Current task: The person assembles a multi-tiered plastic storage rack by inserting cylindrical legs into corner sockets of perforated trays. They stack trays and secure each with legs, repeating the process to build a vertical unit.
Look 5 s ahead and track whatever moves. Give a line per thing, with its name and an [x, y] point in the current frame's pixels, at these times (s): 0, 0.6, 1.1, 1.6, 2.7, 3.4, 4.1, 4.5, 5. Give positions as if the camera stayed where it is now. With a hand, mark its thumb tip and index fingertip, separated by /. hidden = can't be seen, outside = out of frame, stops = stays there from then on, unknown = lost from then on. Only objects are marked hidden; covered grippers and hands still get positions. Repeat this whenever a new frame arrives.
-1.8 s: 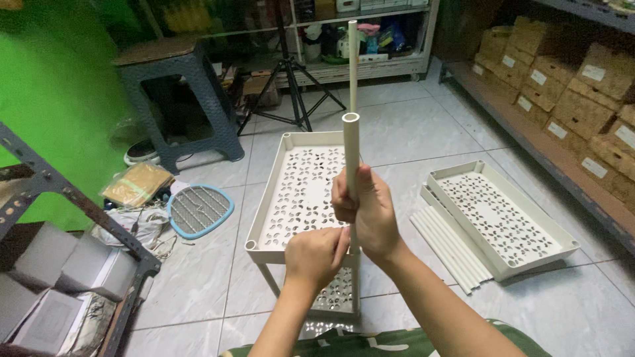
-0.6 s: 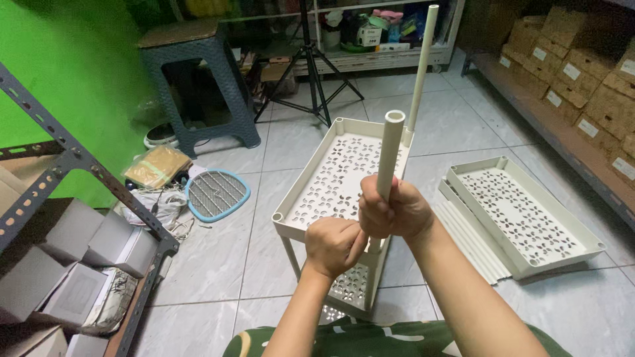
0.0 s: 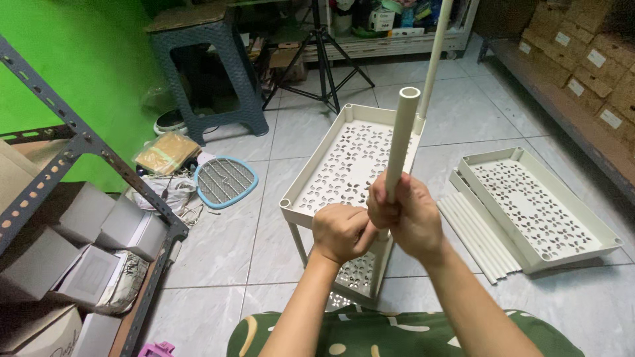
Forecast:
white plastic tube leg: [395, 169] [390, 168] [386, 166] [369, 168] [368, 168] [372, 171] [378, 156] [372, 145] [464, 170]
left hand: [376, 218]/[367, 228] [374, 219]/[364, 228] [369, 222]/[360, 229] [366, 220]/[353, 229] [366, 220]/[355, 228] [364, 218]/[350, 226] [357, 222]/[350, 223] [356, 217]/[347, 226] [463, 236]/[460, 224]
right hand: [411, 175]/[386, 199] [411, 173]/[380, 195] [403, 172]/[383, 204] [386, 173]/[358, 197] [385, 180]/[355, 201] [373, 176]/[372, 208] [391, 181]/[364, 198] [386, 163]/[358, 175] [476, 194]/[467, 179]

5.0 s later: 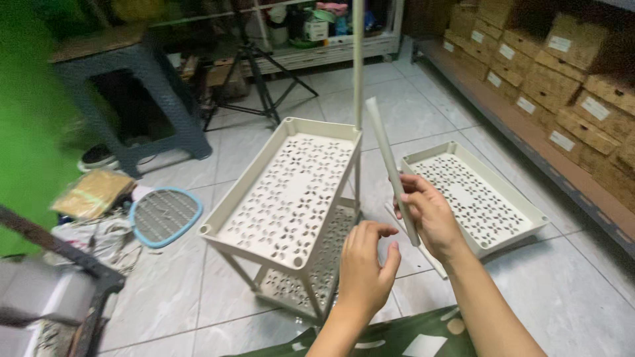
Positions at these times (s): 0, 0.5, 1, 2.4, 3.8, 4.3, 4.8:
two-tier white plastic rack: [290, 201] [290, 201] [290, 201] [290, 201] [264, 223] [263, 222] [264, 217]
white plastic tube leg: [393, 174] [404, 218] [405, 232] hidden hidden hidden hidden
white plastic tube leg: [358, 61] [358, 61] [358, 61] [358, 61] [375, 159] [361, 178] [353, 183]
left hand: [394, 246]/[390, 234] [417, 247]/[409, 231] [415, 248]/[408, 230] [337, 215]/[329, 188] [364, 250]/[343, 250] [353, 265]/[322, 262] [349, 270]/[322, 263]
right hand: [406, 197]/[397, 182] [422, 236]/[421, 220] [424, 239]/[423, 228] [344, 189]/[346, 165] [372, 184]/[361, 167] [376, 158]/[355, 202] [361, 197]/[335, 222]

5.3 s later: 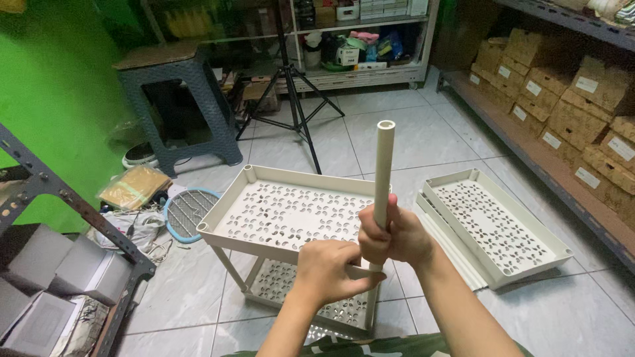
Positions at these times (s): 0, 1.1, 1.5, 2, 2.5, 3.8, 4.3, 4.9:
white plastic tube leg: [381, 198] [378, 197] [378, 195] [377, 197] [377, 195] [361, 196] [362, 192] [364, 198]
left hand: [384, 277]/[353, 269] [380, 275]/[347, 268] [368, 274]/[347, 265] [379, 275]/[349, 266] [375, 272]/[346, 266] [364, 281]/[335, 269] stops
right hand: [397, 196]/[391, 237] [394, 201]/[379, 236] [387, 215]/[365, 227] [390, 198]/[381, 236] [383, 218]/[372, 218] [378, 207]/[353, 217] [373, 191]/[365, 224] [358, 232]/[363, 221]

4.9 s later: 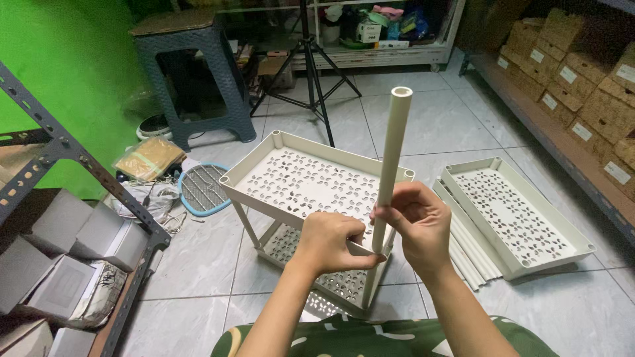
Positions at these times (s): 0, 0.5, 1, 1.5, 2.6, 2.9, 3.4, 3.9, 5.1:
white plastic tube leg: [388, 175] [382, 169] [383, 151] [442, 155] [442, 234] [442, 234] hidden hidden hidden
left hand: [380, 258]/[348, 247] [379, 259]/[350, 247] [379, 259]/[347, 246] [446, 232]/[438, 213] [450, 254]/[439, 237] [450, 253]/[440, 236] [460, 235]/[450, 214] [435, 250]/[439, 217] [376, 238]/[365, 230]
right hand: [380, 209]/[386, 199] [392, 197]/[376, 195] [398, 174]/[374, 188] [448, 190]/[443, 170] [459, 251]/[455, 238] [457, 251]/[458, 236] [451, 228]/[459, 214] [419, 214]/[427, 192] [373, 249]/[364, 240]

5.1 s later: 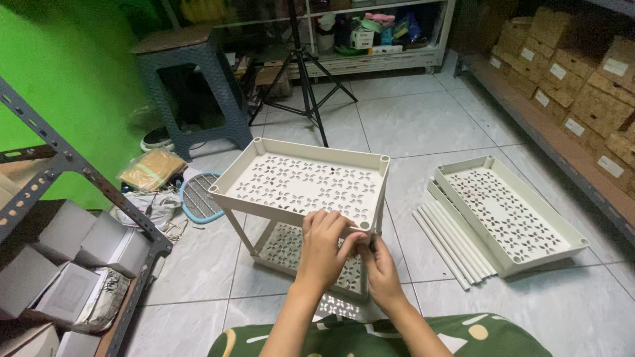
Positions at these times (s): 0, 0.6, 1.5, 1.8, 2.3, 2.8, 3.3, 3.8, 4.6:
two-tier white plastic rack: [303, 196] [312, 195] [310, 196] [309, 194] [312, 194] stops
left hand: [362, 234]/[351, 227] [378, 229]/[366, 224] [357, 247]/[341, 239] [376, 248]/[361, 223] [343, 254]/[336, 236] [321, 249]/[319, 241] [354, 237]/[352, 228] [336, 245]/[332, 238] [345, 245]/[336, 240]
right hand: [362, 246]/[355, 238] [377, 236]/[370, 237] [363, 247]/[370, 230] [381, 226]/[395, 202] [360, 229]/[359, 218] [370, 223]/[375, 209] [359, 236]/[367, 223] [357, 245]/[361, 227] [354, 250]/[347, 241]

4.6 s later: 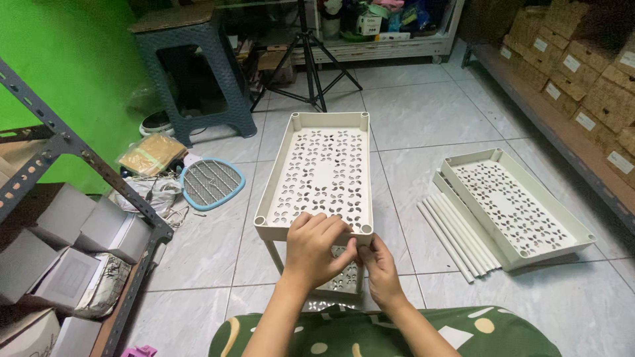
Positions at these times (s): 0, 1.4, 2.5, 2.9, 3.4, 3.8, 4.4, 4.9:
two-tier white plastic rack: [321, 184] [327, 184] [344, 184] [349, 188] [338, 190] [331, 191] [307, 189] [307, 184]
left hand: [353, 240]/[345, 234] [367, 243]/[354, 225] [325, 221]/[323, 214] [322, 219]/[317, 217] [334, 219]/[329, 213] [346, 220]/[339, 214] [361, 240]/[352, 227] [367, 222]/[352, 215]
right hand: [360, 244]/[352, 234] [384, 215]/[378, 197] [352, 212]/[350, 202] [368, 211]/[373, 202] [367, 215]/[373, 210] [372, 220]/[376, 212] [363, 226]/[364, 227] [382, 234]/[395, 210]

